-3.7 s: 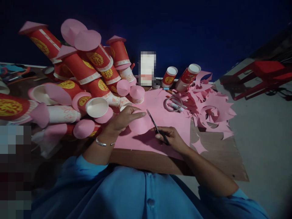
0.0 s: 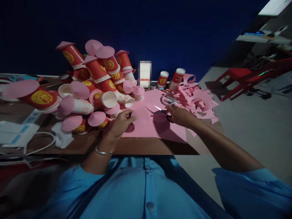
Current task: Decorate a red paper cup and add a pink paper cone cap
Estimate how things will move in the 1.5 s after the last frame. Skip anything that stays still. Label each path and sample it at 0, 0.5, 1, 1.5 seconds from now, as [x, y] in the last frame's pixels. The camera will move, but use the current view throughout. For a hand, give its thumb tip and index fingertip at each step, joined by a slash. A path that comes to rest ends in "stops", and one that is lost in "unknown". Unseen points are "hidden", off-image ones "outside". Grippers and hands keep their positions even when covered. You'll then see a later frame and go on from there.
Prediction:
left hand: [141, 117]/[137, 116] [144, 116]/[141, 111] [141, 114]/[137, 108] [137, 116]/[134, 110]
right hand: [169, 117]/[165, 108] [171, 114]/[166, 112] [157, 116]/[155, 118] [159, 111]/[159, 113]

